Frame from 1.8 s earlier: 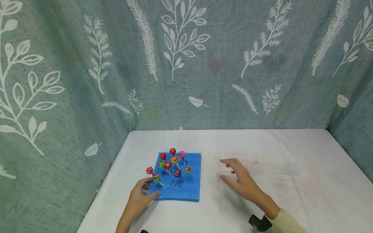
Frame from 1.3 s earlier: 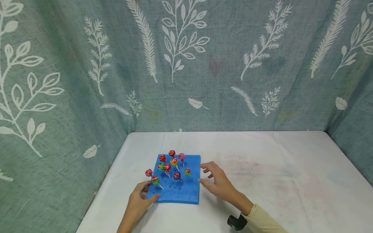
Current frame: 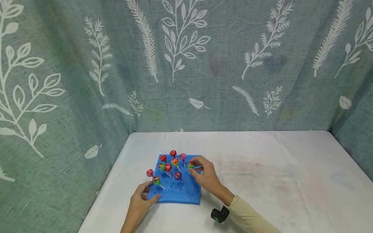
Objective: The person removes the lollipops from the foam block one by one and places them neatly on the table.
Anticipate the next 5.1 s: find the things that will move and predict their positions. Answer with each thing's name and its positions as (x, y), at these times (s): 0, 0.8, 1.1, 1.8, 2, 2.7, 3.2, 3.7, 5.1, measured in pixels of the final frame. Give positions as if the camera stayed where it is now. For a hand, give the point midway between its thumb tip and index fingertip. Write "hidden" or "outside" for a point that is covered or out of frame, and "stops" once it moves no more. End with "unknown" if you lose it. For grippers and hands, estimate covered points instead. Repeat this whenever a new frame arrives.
green lollipop: (191, 167) (207, 154) (211, 152) (216, 150) (216, 149) (216, 148) (216, 148) (217, 149) hidden
right hand: (182, 165) (199, 152) (203, 150) (208, 147) (208, 147) (207, 146) (208, 148) (209, 148) (191, 152)

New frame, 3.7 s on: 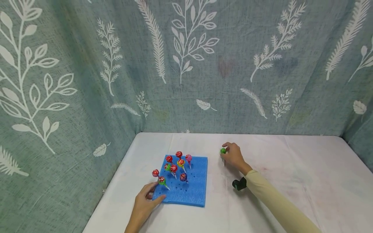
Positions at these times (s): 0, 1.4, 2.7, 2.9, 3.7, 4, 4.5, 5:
pink lollipop: (189, 159) (189, 159) (188, 160) (188, 160) (194, 156) (199, 154) (207, 152) (215, 151)
right hand: (215, 150) (198, 153) (180, 160) (180, 161) (185, 155) (190, 154) (198, 151) (206, 149)

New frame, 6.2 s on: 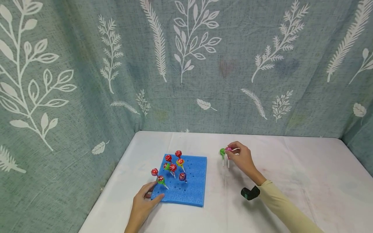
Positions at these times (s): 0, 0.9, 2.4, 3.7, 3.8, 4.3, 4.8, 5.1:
right hand: (219, 149) (223, 147) (222, 150) (221, 149) (221, 148) (219, 146) (211, 149) (204, 153)

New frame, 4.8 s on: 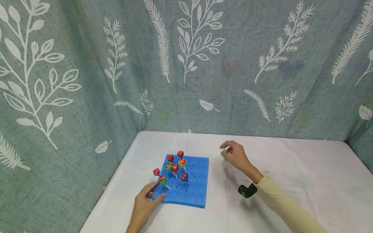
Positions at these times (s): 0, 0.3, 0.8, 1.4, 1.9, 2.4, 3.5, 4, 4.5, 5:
purple lollipop: (184, 177) (184, 177) (184, 177) (184, 177) (184, 177) (184, 177) (188, 176) (191, 172) (199, 168) (206, 166)
right hand: (213, 150) (206, 154) (199, 159) (190, 166) (182, 172) (175, 176) (179, 176) (182, 172) (190, 168) (198, 165)

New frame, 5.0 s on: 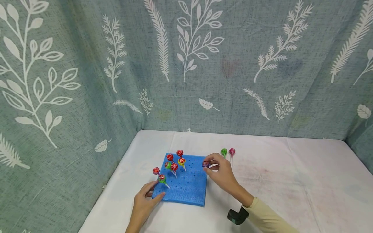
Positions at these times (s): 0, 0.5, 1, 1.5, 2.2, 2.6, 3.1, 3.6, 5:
purple lollipop: (206, 165) (214, 163) (221, 161) (227, 159) (234, 158) (238, 157) (241, 154) (241, 152) (240, 151)
right hand: (197, 164) (205, 162) (212, 160) (218, 157) (225, 156) (228, 154) (231, 152) (232, 149) (231, 148)

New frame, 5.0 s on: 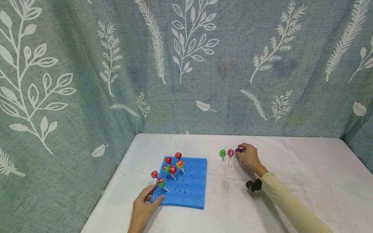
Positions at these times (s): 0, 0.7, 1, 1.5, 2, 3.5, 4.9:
right hand: (230, 149) (229, 147) (230, 150) (231, 149) (230, 150) (215, 151) (189, 156)

